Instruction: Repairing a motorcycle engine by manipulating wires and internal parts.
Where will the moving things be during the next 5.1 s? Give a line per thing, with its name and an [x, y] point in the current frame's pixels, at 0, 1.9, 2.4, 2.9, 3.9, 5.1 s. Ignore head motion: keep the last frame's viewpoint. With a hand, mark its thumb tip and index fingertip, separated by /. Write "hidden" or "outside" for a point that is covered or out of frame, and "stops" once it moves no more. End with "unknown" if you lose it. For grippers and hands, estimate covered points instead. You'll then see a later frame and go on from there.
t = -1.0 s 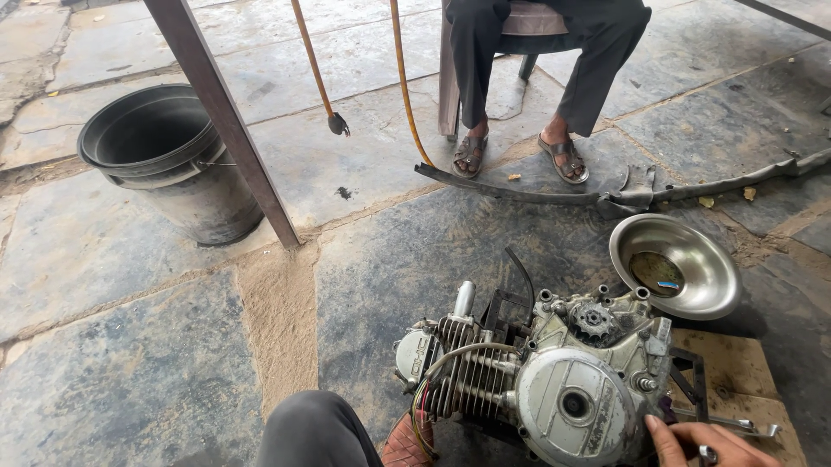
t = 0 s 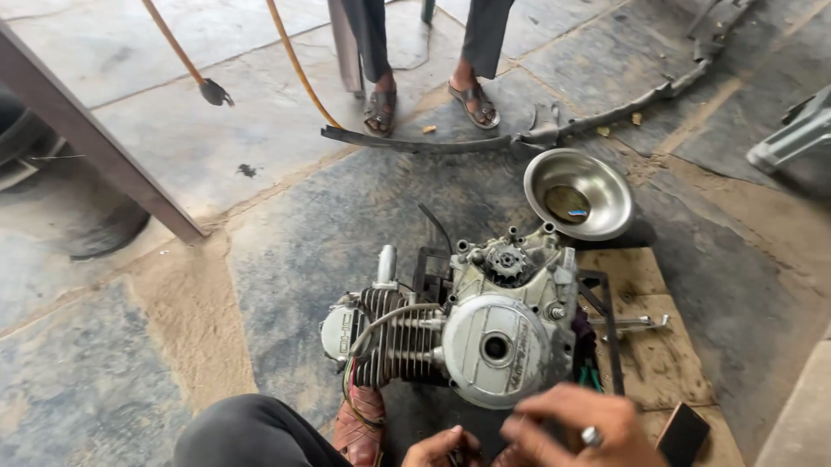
metal socket wrench: hidden [604, 453] [551, 451] [504, 449] [497, 277] [493, 218]
small bunch of metal bolts: [457, 457] hidden [410, 424] hidden hidden hidden
left hand: [456, 426]/[476, 444] [444, 431]/[450, 442] [419, 380]/[415, 412] [438, 233]/[430, 246] [462, 265]/[466, 261] [467, 266]/[468, 256]
right hand: [517, 429]/[518, 415] [468, 463]/[467, 462] unknown

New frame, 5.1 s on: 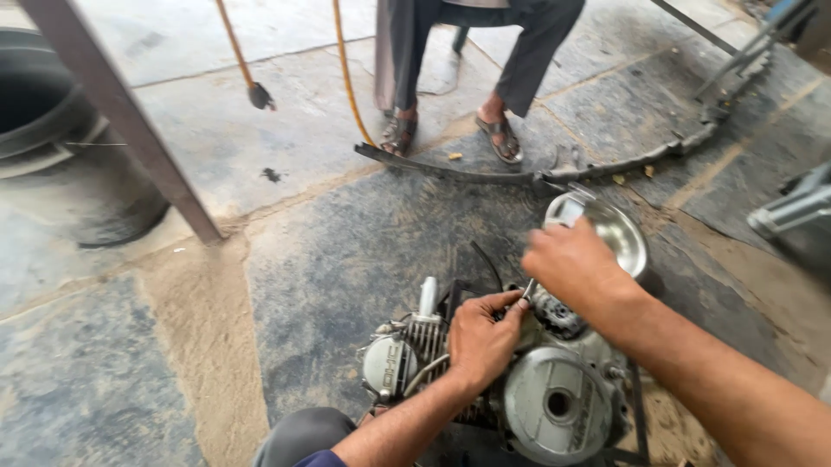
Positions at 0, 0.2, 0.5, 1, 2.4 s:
metal socket wrench: [548, 253] [445, 258] [550, 311] [473, 230] [552, 295]
left hand: [522, 302]/[519, 291] [527, 309]/[515, 315] [520, 307]/[524, 295] [535, 307]/[522, 321] [528, 310]/[532, 300]
right hand: [546, 269]/[544, 270] [496, 278]/[484, 263] [583, 317]/[577, 307] [506, 276]/[489, 260] [575, 300]/[569, 290]

